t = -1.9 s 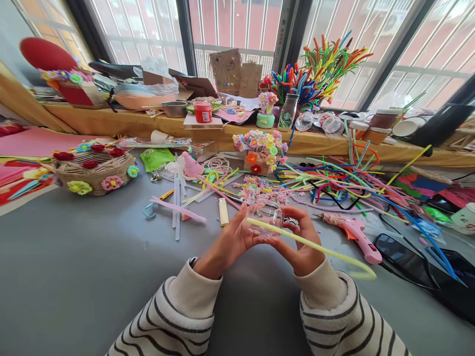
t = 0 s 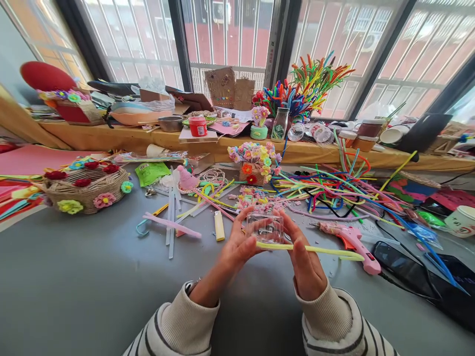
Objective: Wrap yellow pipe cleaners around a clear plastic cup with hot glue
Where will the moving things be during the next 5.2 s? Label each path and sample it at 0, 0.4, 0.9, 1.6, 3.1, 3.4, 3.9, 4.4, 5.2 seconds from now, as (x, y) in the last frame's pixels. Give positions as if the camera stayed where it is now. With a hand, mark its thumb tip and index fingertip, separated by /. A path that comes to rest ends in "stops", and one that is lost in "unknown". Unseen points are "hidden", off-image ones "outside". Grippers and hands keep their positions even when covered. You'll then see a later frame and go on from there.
clear plastic cup: (265, 228) (269, 229) (268, 228) (265, 228) (265, 233) (265, 233) (265, 232) (259, 225) (241, 215)
yellow pipe cleaner: (310, 248) (309, 245) (309, 245) (303, 234) (299, 238) (299, 238) (299, 238) (309, 223) (276, 190)
left hand: (255, 237)/(253, 209) (257, 246)/(259, 208) (260, 242)/(259, 209) (260, 245)/(255, 211) (257, 248)/(257, 214) (256, 246)/(257, 212) (255, 247)/(256, 212) (246, 219)/(253, 208) (230, 212)/(232, 207)
right hand: (298, 239)/(283, 215) (300, 241)/(286, 214) (298, 243)/(285, 214) (301, 235)/(293, 240) (298, 241)/(291, 248) (297, 240)/(291, 246) (297, 241)/(290, 245) (298, 233)/(288, 235) (349, 246)/(365, 244)

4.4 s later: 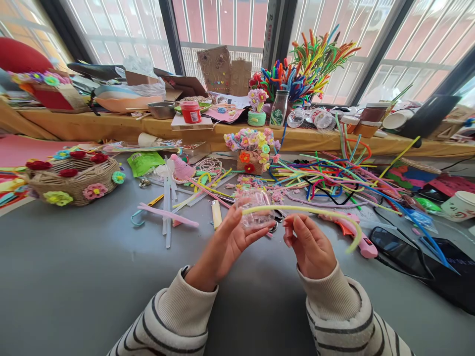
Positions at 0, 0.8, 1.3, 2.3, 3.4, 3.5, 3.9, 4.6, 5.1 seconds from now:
clear plastic cup: (256, 213) (238, 203) (238, 202) (239, 202) (248, 204) stops
yellow pipe cleaner: (308, 210) (273, 177) (271, 176) (274, 181) (282, 182) (282, 182) (283, 182) (283, 183) (280, 184)
pink hot glue gun: (350, 224) (347, 223) (348, 222) (301, 197) (301, 195) (301, 196) (303, 194) (306, 194) (308, 194)
left hand: (243, 207)/(250, 196) (225, 200)/(228, 195) (223, 201)/(225, 194) (226, 203)/(230, 196) (235, 204)/(243, 198) stops
right hand: (297, 220)/(286, 222) (346, 231)/(362, 229) (343, 226)/(357, 228) (295, 209)/(308, 203) (294, 209)/(310, 202) (294, 209)/(310, 202) (295, 210)/(309, 202) (298, 210)/(312, 201) (301, 210)/(314, 203)

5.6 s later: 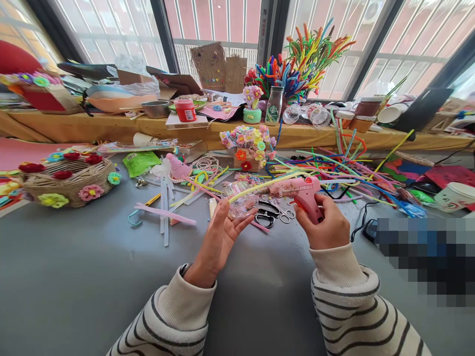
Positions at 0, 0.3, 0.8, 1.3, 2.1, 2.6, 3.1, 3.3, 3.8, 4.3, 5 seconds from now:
clear plastic cup: (240, 200) (240, 200) (240, 199) (240, 199) (239, 199) (239, 199) (239, 199) (238, 199) (233, 197) (239, 201) (250, 210)
yellow pipe cleaner: (273, 181) (272, 181) (273, 181) (272, 182) (272, 182) (272, 181) (272, 181) (270, 180) (280, 172) (281, 181) (278, 203)
pink hot glue gun: (303, 190) (303, 190) (303, 191) (302, 192) (302, 192) (302, 193) (302, 193) (303, 194) (338, 207) (333, 221) (333, 221)
left hand: (227, 200)/(237, 193) (227, 199)/(236, 194) (228, 199)/(236, 192) (226, 200)/(236, 191) (226, 200)/(235, 193) (226, 199)/(235, 192) (225, 199)/(236, 191) (224, 200)/(233, 189) (216, 198)/(233, 191) (220, 200)/(233, 190) (231, 205)/(253, 202)
right hand: (297, 205)/(309, 197) (297, 206)/(308, 198) (298, 206)/(309, 199) (299, 207)/(309, 200) (299, 208)/(308, 204) (298, 208)/(308, 204) (299, 209)/(309, 204) (297, 209)/(309, 203) (327, 215)/(344, 214) (335, 212)/(347, 195) (299, 212)/(287, 203)

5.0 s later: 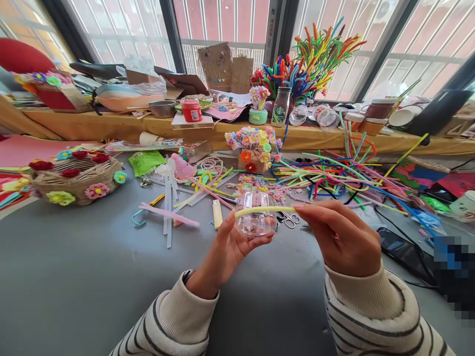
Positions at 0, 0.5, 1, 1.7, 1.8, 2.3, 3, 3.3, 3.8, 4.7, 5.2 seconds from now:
clear plastic cup: (255, 215) (256, 216) (256, 215) (256, 215) (256, 214) (255, 214) (255, 215) (255, 215) (250, 214) (248, 226) (249, 229)
yellow pipe cleaner: (286, 209) (283, 210) (280, 211) (278, 213) (278, 213) (277, 213) (275, 213) (275, 214) (274, 224) (272, 246) (271, 250)
left hand: (236, 210)/(259, 206) (235, 209)/(261, 210) (234, 207)/(258, 209) (235, 207)/(258, 209) (235, 208)/(257, 210) (235, 207)/(258, 208) (234, 208)/(257, 208) (234, 209)/(256, 210) (223, 214)/(255, 207) (216, 231)/(251, 201) (217, 228)/(250, 202)
right hand: (308, 219)/(296, 210) (302, 223)/(293, 211) (298, 226)/(288, 215) (294, 232)/(284, 219) (293, 231)/(283, 220) (293, 231)/(281, 220) (292, 233)/(279, 222) (290, 233)/(279, 222) (293, 240)/(285, 229) (297, 249)/(291, 243) (293, 248)/(286, 243)

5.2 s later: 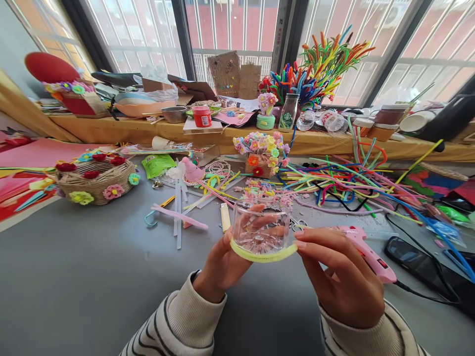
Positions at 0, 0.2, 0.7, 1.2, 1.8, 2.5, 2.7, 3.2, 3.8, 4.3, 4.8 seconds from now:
clear plastic cup: (260, 232) (261, 236) (264, 237) (267, 221) (268, 221) (268, 227) (266, 235) (266, 244) (267, 247) (266, 242) (269, 227)
yellow pipe cleaner: (282, 254) (281, 262) (281, 262) (282, 239) (283, 238) (284, 249) (283, 261) (284, 279) (283, 282) (282, 272) (282, 250)
left hand: (230, 231)/(261, 207) (229, 233)/(263, 208) (231, 232)/(266, 212) (241, 221)/(269, 213) (242, 221)/(272, 213) (241, 231)/(267, 208) (239, 241)/(264, 206) (231, 251)/(264, 208) (234, 252)/(266, 209) (235, 244)/(268, 209) (241, 232)/(266, 211)

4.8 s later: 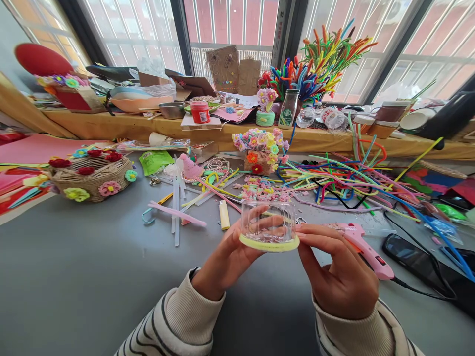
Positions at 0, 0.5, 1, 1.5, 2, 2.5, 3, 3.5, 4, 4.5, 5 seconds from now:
yellow pipe cleaner: (281, 247) (282, 240) (281, 239) (284, 230) (283, 242) (282, 241) (282, 241) (282, 237) (281, 233) (277, 213) (271, 207)
left hand: (240, 229)/(265, 208) (242, 227)/(264, 211) (240, 226)/(265, 205) (251, 217)/(272, 206) (254, 235)/(267, 206) (257, 235)/(269, 207) (257, 235)/(268, 208) (254, 234)/(261, 200) (262, 245)/(259, 208) (259, 230)/(247, 202) (250, 222)/(239, 198)
right hand: (302, 243)/(297, 240) (302, 239)/(299, 238) (300, 238)/(299, 229) (284, 240)/(298, 203) (285, 240)/(293, 209) (286, 239)/(294, 209) (285, 241)/(292, 209) (283, 244)/(289, 209) (284, 243)/(285, 211) (305, 228)/(297, 215) (303, 227)/(294, 215)

